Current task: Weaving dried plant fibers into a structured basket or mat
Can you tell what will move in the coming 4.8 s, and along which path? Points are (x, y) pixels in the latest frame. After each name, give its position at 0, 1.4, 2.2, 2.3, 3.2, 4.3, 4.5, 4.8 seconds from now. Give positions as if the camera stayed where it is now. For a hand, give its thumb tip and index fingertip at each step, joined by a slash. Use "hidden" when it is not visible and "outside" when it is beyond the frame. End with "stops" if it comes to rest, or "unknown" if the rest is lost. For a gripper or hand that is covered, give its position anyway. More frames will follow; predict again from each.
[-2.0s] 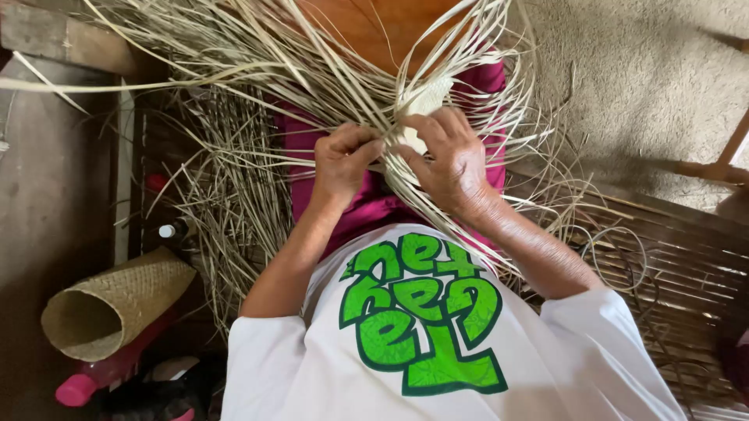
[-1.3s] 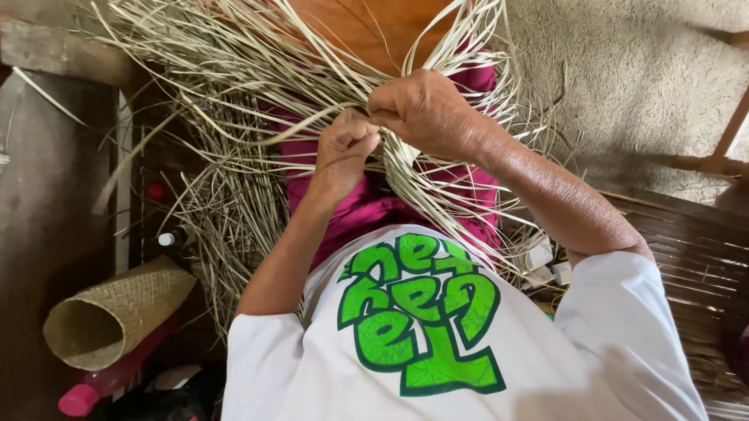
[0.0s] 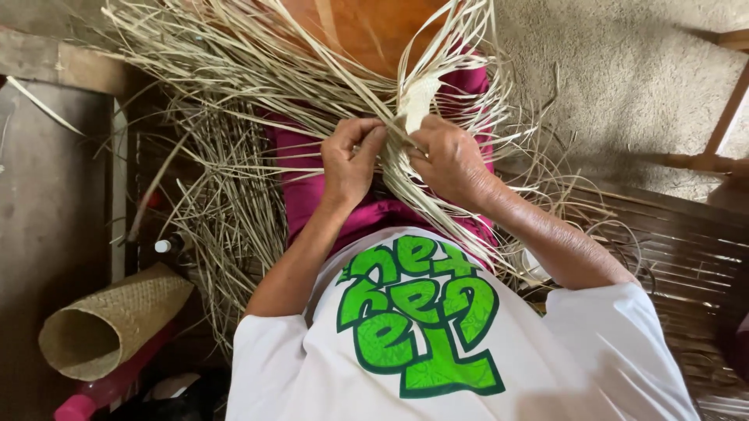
partly woven straw piece with long loose strands: (410, 119) (414, 115) (414, 122) (415, 121) (411, 134) (412, 139) (410, 136) (411, 131)
left hand: (384, 133)/(385, 129) (388, 126)/(389, 134) (399, 133)/(395, 136) (397, 134)/(396, 137) (403, 133)/(392, 148) (399, 133)/(399, 137) (395, 135)/(392, 129) (397, 129)/(390, 140)
right hand: (412, 154)/(416, 155) (396, 158)/(394, 150) (417, 162)/(414, 157) (406, 159)/(415, 159) (397, 132)/(407, 135) (421, 137)/(414, 131) (412, 128)/(398, 104) (419, 129)/(424, 124)

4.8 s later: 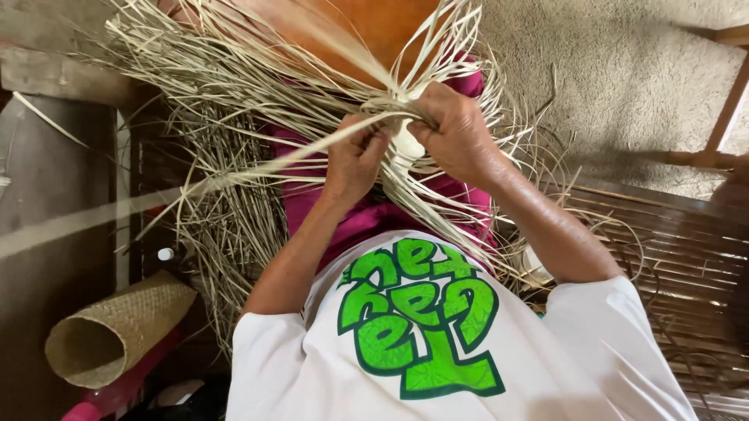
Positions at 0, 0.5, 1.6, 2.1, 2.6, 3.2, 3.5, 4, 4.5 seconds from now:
partly woven straw piece with long loose strands: (404, 133) (403, 137) (406, 132) (395, 128) (388, 132) (408, 134) (401, 168) (407, 147) (399, 127)
left hand: (389, 131)/(383, 143) (391, 131)/(387, 139) (395, 126)/(388, 120) (379, 130)/(368, 120) (319, 88)/(323, 92) (330, 142)/(326, 148) (349, 163)/(352, 183) outside (362, 139)/(365, 131)
right hand: (411, 131)/(416, 126) (393, 127)/(400, 128) (465, 179)/(485, 124) (508, 175)/(504, 151) (386, 182)/(393, 183) (398, 191)/(418, 180) (400, 220)/(391, 206) (396, 203)/(412, 205) (388, 192)/(401, 186)

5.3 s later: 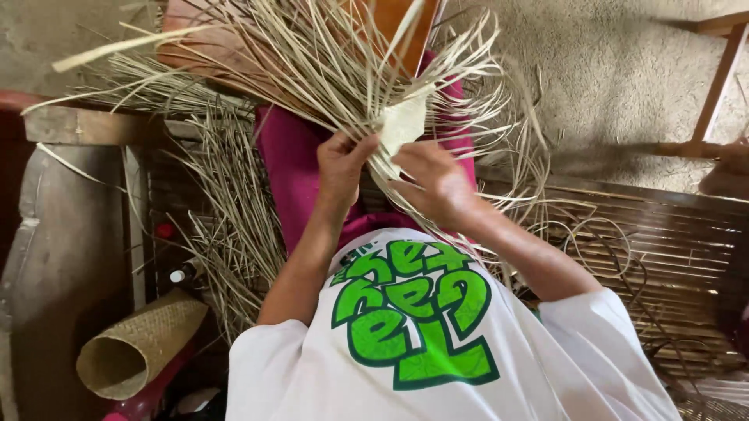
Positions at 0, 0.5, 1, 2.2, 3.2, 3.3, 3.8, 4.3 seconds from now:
left hand: (385, 137)/(375, 127) (389, 136)/(381, 136) (403, 131)/(399, 136) (379, 138)/(375, 142) (393, 149)/(377, 140) (391, 139)/(372, 137) (382, 150)/(378, 146) (386, 146)/(386, 146)
right hand: (391, 183)/(393, 159) (392, 164)/(390, 156) (404, 146)/(407, 140) (357, 176)/(359, 167) (384, 157)/(410, 176) (387, 159)/(409, 176) (383, 157)/(397, 174) (374, 130)/(378, 130)

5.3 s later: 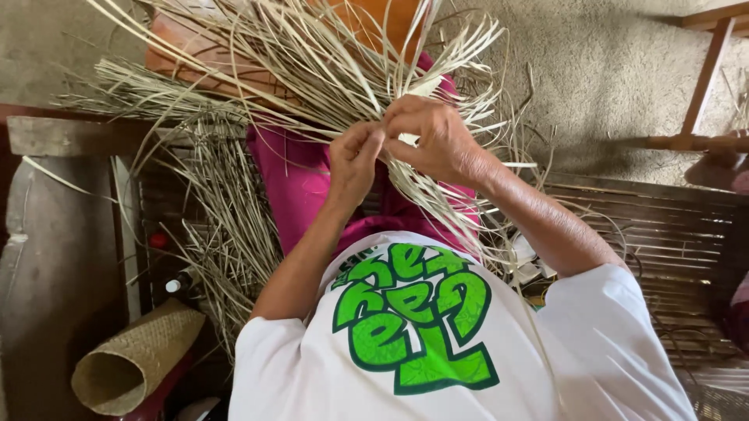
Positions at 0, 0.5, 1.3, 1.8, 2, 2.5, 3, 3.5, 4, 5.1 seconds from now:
left hand: (384, 134)/(389, 142) (397, 138)/(398, 134) (406, 143)/(399, 146) (397, 139)/(400, 141) (398, 133)/(397, 139) (407, 140)/(402, 142) (404, 137)/(392, 146) (395, 134)/(400, 139) (410, 143)/(403, 146) (413, 141)/(396, 155)
right hand: (388, 145)/(394, 145) (409, 160)/(410, 153) (414, 123)/(401, 113) (405, 160)/(405, 153) (427, 156)/(423, 141) (414, 165)/(417, 161) (425, 134)/(405, 123) (411, 156)/(412, 156) (417, 159)/(421, 156) (398, 129)/(408, 128)

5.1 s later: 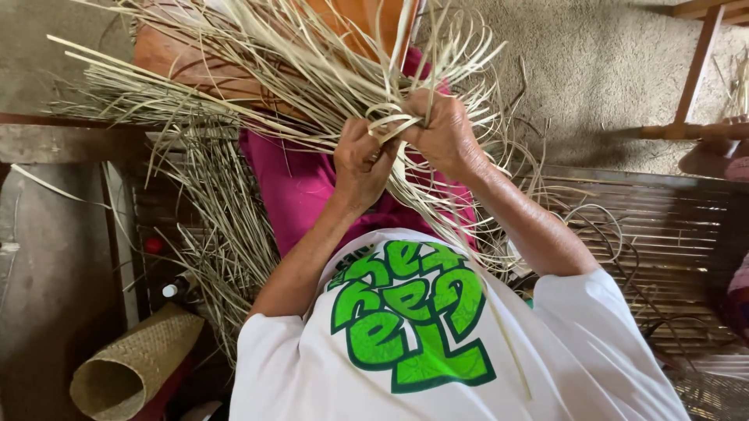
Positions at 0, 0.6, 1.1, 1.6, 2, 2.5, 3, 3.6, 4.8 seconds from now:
left hand: (403, 138)/(386, 153) (396, 130)/(388, 137) (355, 105)/(358, 118) (235, 33)/(250, 40) (380, 143)/(372, 143) (390, 136)/(377, 135) (402, 136)/(388, 135) (368, 127)/(377, 140) (380, 157)/(376, 159)
right hand: (389, 127)/(399, 125) (446, 195)/(447, 178) (416, 175)/(418, 186) (406, 171)/(418, 187) (397, 175)/(396, 182) (397, 161)/(400, 146) (390, 133)/(395, 128) (390, 156)/(404, 174) (386, 154)/(390, 173)

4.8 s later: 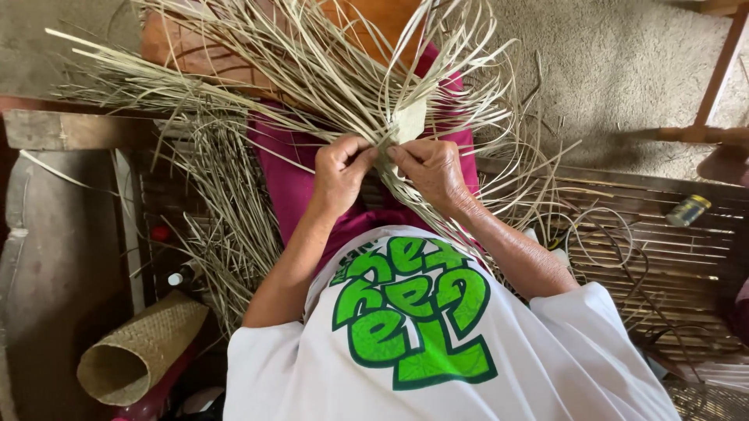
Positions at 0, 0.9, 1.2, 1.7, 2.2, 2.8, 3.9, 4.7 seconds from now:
partly woven straw piece with long loose strands: (405, 124) (399, 134) (400, 137) (403, 137) (407, 130) (408, 131) (413, 129) (418, 132)
left hand: (385, 153)/(381, 155) (387, 145)/(386, 147) (383, 136)/(388, 140) (382, 140)/(388, 143) (398, 140)/(400, 138) (405, 144)/(401, 143) (403, 137)/(404, 140) (414, 147)/(407, 153)
right hand: (391, 150)/(394, 170) (389, 142)/(388, 137) (388, 137)/(392, 136) (388, 151)/(389, 149) (415, 161)/(412, 154) (414, 138)/(402, 131) (414, 186)/(421, 176) (427, 163)/(430, 159)

